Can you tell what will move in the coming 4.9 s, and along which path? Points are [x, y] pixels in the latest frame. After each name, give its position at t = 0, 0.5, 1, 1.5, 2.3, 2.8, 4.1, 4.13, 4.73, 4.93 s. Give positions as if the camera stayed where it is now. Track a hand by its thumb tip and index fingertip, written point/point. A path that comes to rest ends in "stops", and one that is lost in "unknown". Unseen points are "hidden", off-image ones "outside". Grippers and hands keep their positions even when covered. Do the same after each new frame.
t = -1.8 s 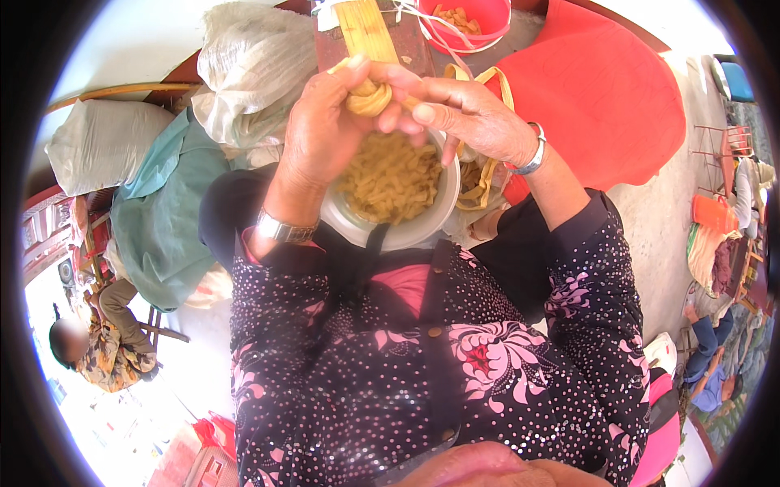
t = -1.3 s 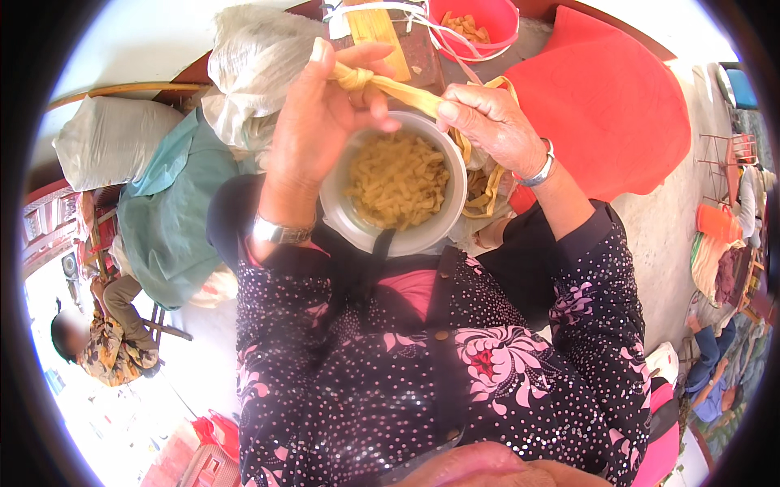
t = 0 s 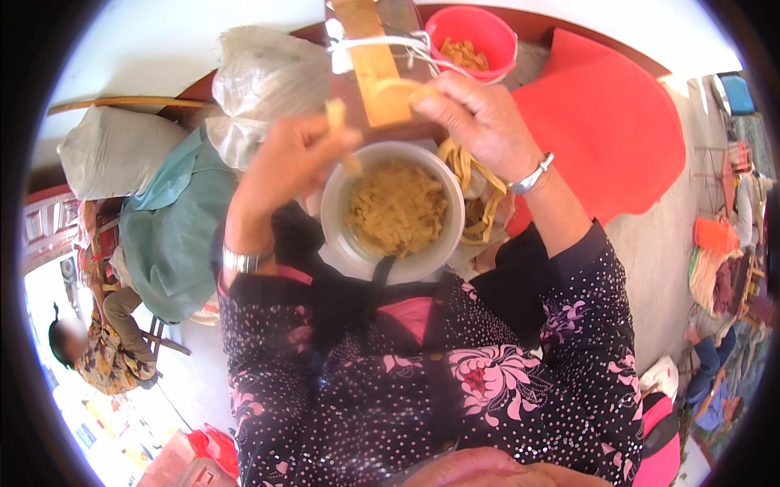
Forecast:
long yellow tofu skin strip: [414, 91] [427, 150] [411, 154] [398, 174] [414, 173] [421, 160] [386, 137] [388, 128] [417, 74] [444, 148]
left hand: [349, 131]/[343, 145] [420, 171]/[435, 182] [404, 153]/[406, 146] [403, 164]/[400, 145] [415, 150]/[427, 130] [342, 117]/[409, 141] [339, 117]/[348, 116] [336, 111]/[346, 110] [335, 94]/[332, 108] [394, 193]/[383, 205]
right hand: [420, 109]/[419, 107] [371, 287]/[381, 281] [426, 131]/[425, 152] [415, 161]/[406, 158] [430, 139]/[414, 147] [453, 141]/[434, 136] [422, 146]/[437, 153] [423, 138]/[439, 144] [434, 84]/[446, 85] [394, 199]/[397, 193]

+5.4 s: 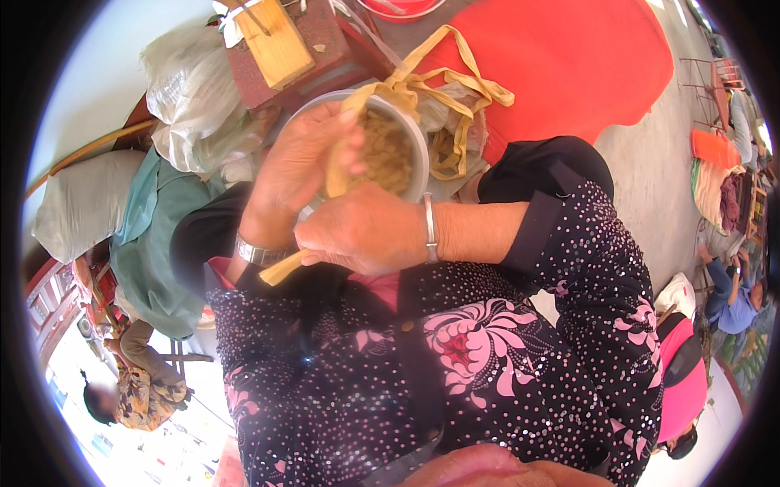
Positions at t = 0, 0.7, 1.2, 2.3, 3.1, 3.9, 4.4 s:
long yellow tofu skin strip: [347, 134] [323, 125] [302, 107] [328, 88] [305, 109] [300, 40] [352, 138]
left hand: [347, 110]/[363, 113] [305, 110]/[307, 95] [265, 96]/[281, 58] [216, 93]/[280, 58] [246, 100]/[259, 104] [259, 90]/[264, 105] [342, 131]/[368, 141]
right hand: [314, 261]/[323, 247] [313, 89]/[332, 119] [311, 91]/[311, 92] [358, 56]/[385, 77] [349, 106]/[370, 116] [319, 47]/[336, 49] [329, 298]/[330, 284]

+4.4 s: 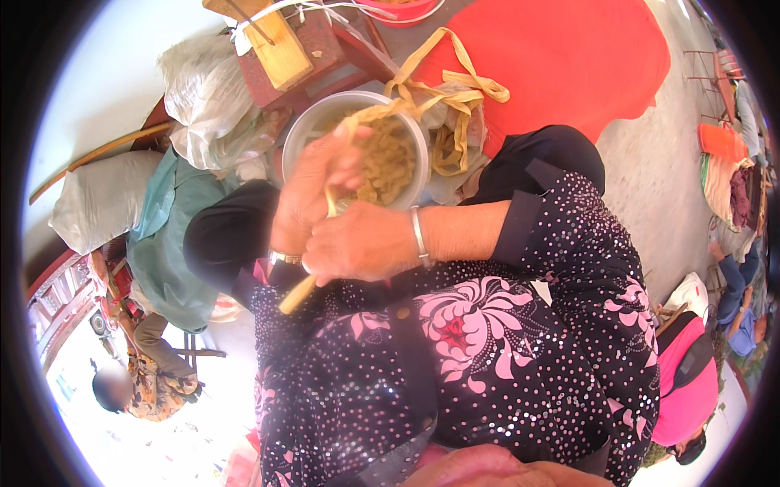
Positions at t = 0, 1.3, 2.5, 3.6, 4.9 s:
long yellow tofu skin strip: [347, 134] [305, 165] [324, 177] [318, 166] [295, 43]
left hand: [339, 128]/[364, 136] [281, 171]/[281, 137] [274, 149]/[329, 136] [246, 155]/[301, 140] [266, 46]/[265, 57]
right hand: [327, 281]/[328, 268] [306, 146]/[313, 150] [338, 132]/[333, 120] [355, 175]/[379, 173] [325, 37]/[342, 33]

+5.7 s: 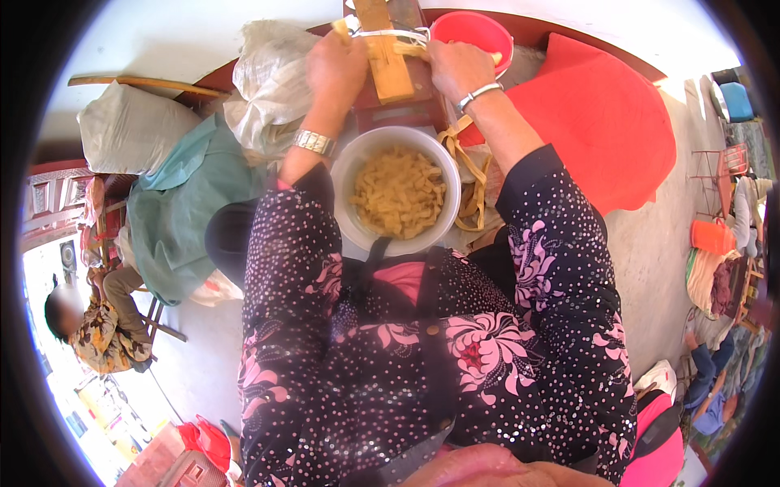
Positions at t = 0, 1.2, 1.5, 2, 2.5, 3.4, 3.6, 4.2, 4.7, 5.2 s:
long yellow tofu skin strip: [412, 50] [399, 178] [399, 207] [409, 222] [409, 200] [431, 215] [429, 208] [418, 206] [398, 185] [391, 29]
left hand: [359, 37]/[344, 45] [392, 196]/[391, 197] [399, 206]/[397, 198] [405, 219]/[416, 187] [422, 206]/[428, 184] [386, 186]/[421, 200] [372, 178]/[409, 187] [407, 191]/[413, 197] [353, 163]/[354, 164] [354, 19]/[356, 23]
right hand: [430, 54]/[437, 57] [410, 177]/[409, 191] [405, 199]/[406, 206] [421, 205]/[415, 211] [428, 191]/[417, 196] [475, 179]/[456, 201] [478, 184]/[466, 204] [423, 222]/[421, 216] [430, 198]/[444, 218] [432, 30]/[447, 47]

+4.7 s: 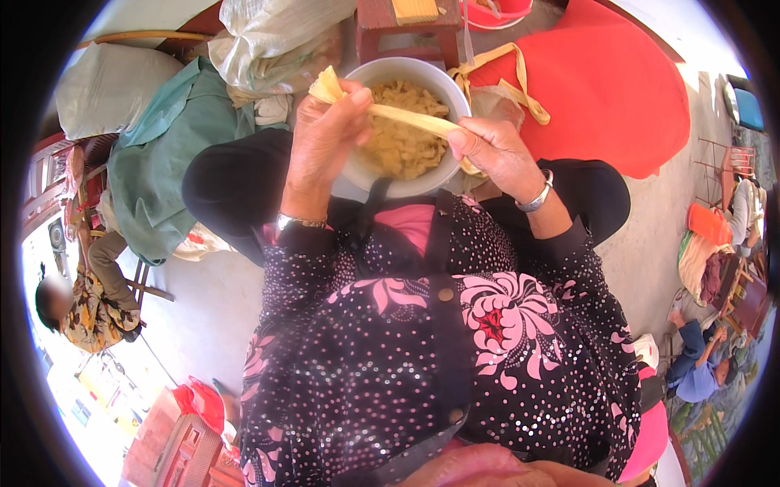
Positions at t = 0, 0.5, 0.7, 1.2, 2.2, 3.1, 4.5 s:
long yellow tofu skin strip: [412, 118] outside outside [455, 114] [408, 134] [423, 166] [421, 136]
left hand: [359, 91]/[360, 92] outside outside [407, 137]/[407, 138] [399, 138]/[405, 130] [420, 138]/[431, 127] [362, 95]/[411, 110]
right hand: [450, 135]/[461, 159] outside outside/[467, 6] [390, 145]/[392, 145] [422, 130]/[421, 147] [442, 135]/[434, 126] [455, 153]/[457, 169]

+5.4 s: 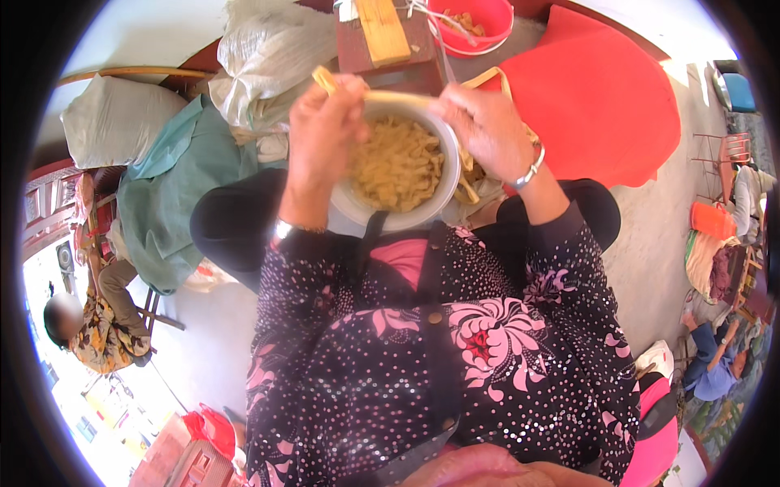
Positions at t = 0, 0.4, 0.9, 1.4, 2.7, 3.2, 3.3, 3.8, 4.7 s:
long yellow tofu skin strip: [396, 97] outside [441, 127] [421, 166] [399, 184] [403, 185] [405, 185] [416, 189] [412, 179]
left hand: [354, 81]/[364, 85] outside [378, 142]/[380, 153] [390, 167]/[393, 162] [390, 184]/[398, 156] [403, 182]/[415, 168] [398, 177]/[421, 173] [359, 161]/[397, 168] [377, 153]/[407, 162]
right hand: [434, 107]/[452, 114] outside [385, 157]/[394, 152] [366, 230]/[373, 226] [405, 190]/[402, 183] [409, 193]/[404, 173] [413, 191]/[421, 161] [439, 197]/[450, 199] [438, 194]/[441, 207]

